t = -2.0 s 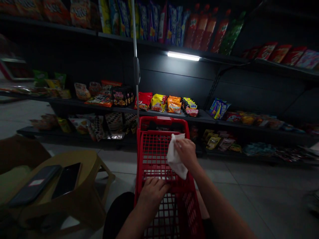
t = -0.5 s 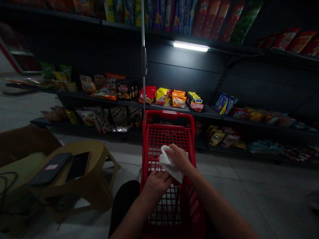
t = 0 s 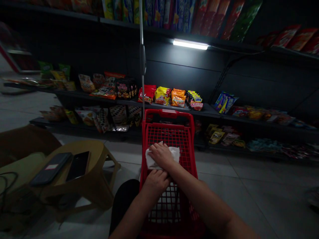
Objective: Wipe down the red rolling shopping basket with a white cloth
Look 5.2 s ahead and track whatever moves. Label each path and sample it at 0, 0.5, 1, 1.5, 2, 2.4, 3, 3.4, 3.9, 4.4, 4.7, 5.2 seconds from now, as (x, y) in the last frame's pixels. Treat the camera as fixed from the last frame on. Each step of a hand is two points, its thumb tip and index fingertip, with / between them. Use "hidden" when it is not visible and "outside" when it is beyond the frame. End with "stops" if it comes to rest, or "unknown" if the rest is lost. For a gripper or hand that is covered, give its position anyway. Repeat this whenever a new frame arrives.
white cloth: (162, 156) (175, 155) (175, 156) (187, 156) (187, 158) (155, 160) (175, 156) (174, 162) (185, 161) (183, 161) (159, 162) (166, 167)
right hand: (149, 154)/(150, 151) (170, 144)/(170, 141) (162, 151)/(163, 151) (175, 154)/(176, 149) (187, 141)/(183, 151) (151, 162)/(147, 155) (172, 143)/(171, 140) (162, 160)/(162, 156) (180, 159)/(178, 151) (175, 152)/(176, 153) (151, 167)/(147, 160) (161, 157)/(159, 154)

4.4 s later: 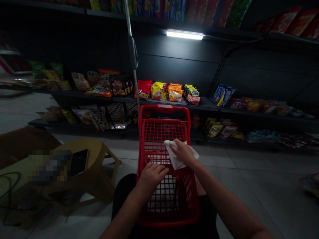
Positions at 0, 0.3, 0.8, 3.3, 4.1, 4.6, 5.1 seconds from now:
white cloth: (178, 153) (155, 156) (161, 160) (165, 166) (180, 165) (168, 156) (167, 139)
left hand: (163, 172)/(169, 169) (164, 172)/(168, 170) (162, 174)/(164, 172) (161, 174)/(163, 174) (162, 173)/(168, 169) (161, 173)/(164, 171) (162, 173)/(168, 169)
right hand: (170, 145)/(172, 146) (146, 161)/(143, 155) (155, 150)/(154, 148) (162, 147)/(159, 150) (175, 160)/(175, 159) (168, 158)/(165, 152) (166, 138)/(165, 133)

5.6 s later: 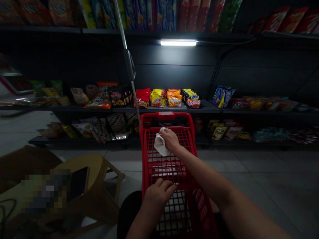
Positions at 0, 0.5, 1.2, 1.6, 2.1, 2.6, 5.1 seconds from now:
white cloth: (161, 143) (149, 149) (147, 139) (161, 128) (188, 138) (191, 170) (188, 116)
left hand: (170, 190)/(175, 186) (169, 190)/(173, 186) (169, 189)/(173, 186) (170, 188)/(175, 184) (168, 191)/(176, 186) (166, 190)/(175, 185) (163, 187)/(174, 184)
right hand: (159, 137)/(159, 135) (147, 153)/(144, 150) (147, 143)/(145, 140) (162, 130)/(159, 126) (187, 139)/(187, 137) (190, 170)/(186, 164) (186, 121)/(183, 119)

